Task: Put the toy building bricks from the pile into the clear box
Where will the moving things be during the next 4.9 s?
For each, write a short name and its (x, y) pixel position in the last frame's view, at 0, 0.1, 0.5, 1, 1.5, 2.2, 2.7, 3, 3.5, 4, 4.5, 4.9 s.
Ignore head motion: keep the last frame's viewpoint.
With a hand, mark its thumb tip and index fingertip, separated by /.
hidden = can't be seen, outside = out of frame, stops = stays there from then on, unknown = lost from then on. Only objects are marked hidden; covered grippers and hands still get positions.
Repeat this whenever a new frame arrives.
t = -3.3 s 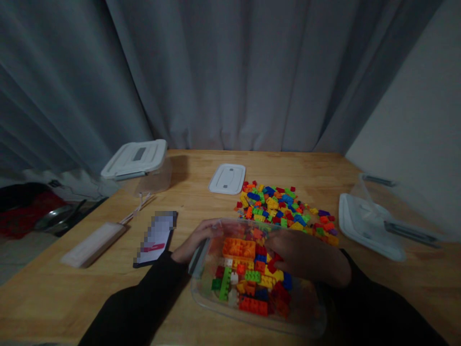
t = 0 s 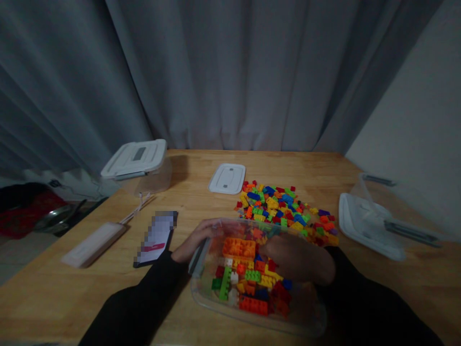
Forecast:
right hand: (279, 262)/(272, 265) (280, 263)/(273, 264) (271, 256)/(271, 256) (282, 202)/(280, 204) (286, 201)/(285, 203) (284, 205)/(284, 201) (283, 204)/(284, 203) (283, 205)/(284, 204) (284, 204)/(284, 201) (284, 200)/(283, 195) (281, 202)/(278, 196) (275, 219)/(272, 213)

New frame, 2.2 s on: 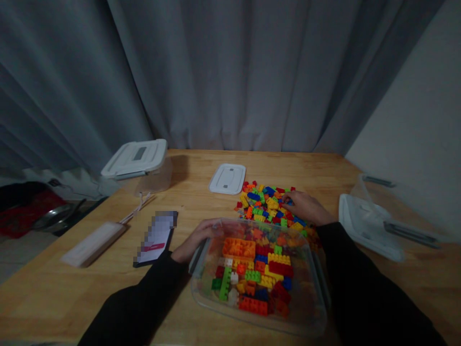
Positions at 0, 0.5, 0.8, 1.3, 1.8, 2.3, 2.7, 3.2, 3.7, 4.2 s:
red brick: hidden hidden hidden hidden hidden hidden (283, 213) (270, 249) hidden hidden
right hand: (284, 205)/(284, 202) (283, 205)/(284, 204) (283, 205)/(284, 204) (284, 205)/(284, 202) (284, 201)/(283, 196) (281, 203)/(279, 197) (275, 220)/(272, 213) (282, 244)/(273, 248) (284, 253)/(278, 257) (284, 251)/(279, 256)

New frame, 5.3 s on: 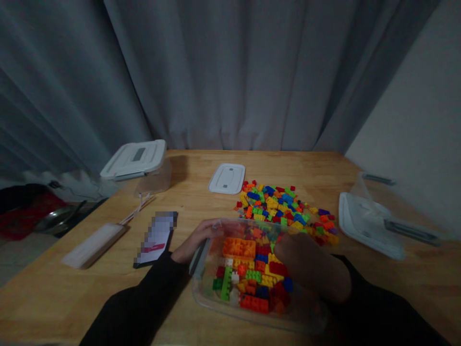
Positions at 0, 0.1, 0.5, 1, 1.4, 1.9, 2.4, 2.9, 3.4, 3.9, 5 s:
right hand: (285, 255)/(283, 262) (287, 256)/(285, 264) (286, 253)/(284, 259) (287, 252)/(280, 257) (298, 190)/(294, 189) (299, 202)/(299, 201) (298, 205)/(298, 204) (299, 205)/(298, 206) (302, 206)/(300, 208) (300, 202)/(299, 203) (295, 214)/(293, 211)

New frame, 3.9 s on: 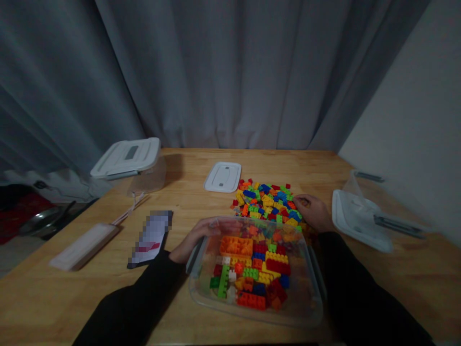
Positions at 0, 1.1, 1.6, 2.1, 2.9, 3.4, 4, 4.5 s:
lime green brick: hidden (288, 208) (289, 236) (284, 248) stops
right hand: (295, 200)/(294, 201) (290, 210)/(288, 208) (290, 236)/(289, 236) (292, 241)/(290, 240) (296, 198)/(294, 197) (297, 202)/(295, 203) (291, 202)/(290, 204) (294, 206)/(295, 208)

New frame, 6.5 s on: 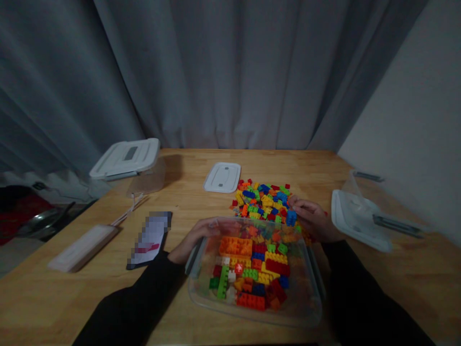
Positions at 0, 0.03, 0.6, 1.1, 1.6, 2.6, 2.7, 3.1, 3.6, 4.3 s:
long blue brick: (291, 218) (291, 218) (283, 246) (275, 252) stops
right hand: (294, 209)/(295, 215) (294, 210)/(295, 216) (284, 228)/(287, 233) (291, 210)/(291, 216) (310, 193)/(312, 192) (308, 204)/(312, 203) (308, 206)/(312, 203) (309, 205)/(311, 201) (311, 203)/(312, 199) (315, 206)/(314, 203)

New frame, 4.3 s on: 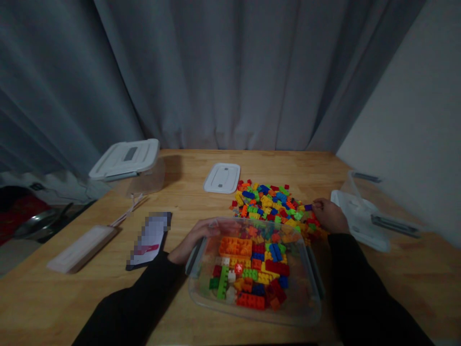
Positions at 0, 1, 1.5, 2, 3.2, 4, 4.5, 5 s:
purple brick: (308, 208) (307, 208) (305, 205) (292, 194) (261, 258) (261, 254) (261, 250) (261, 250)
right hand: (314, 206)/(313, 203) (312, 207)/(311, 204) (310, 204)/(309, 202) (296, 193)/(297, 191) (260, 245)/(259, 251) (264, 241)/(256, 243) (271, 206)/(267, 207) (302, 197)/(301, 198)

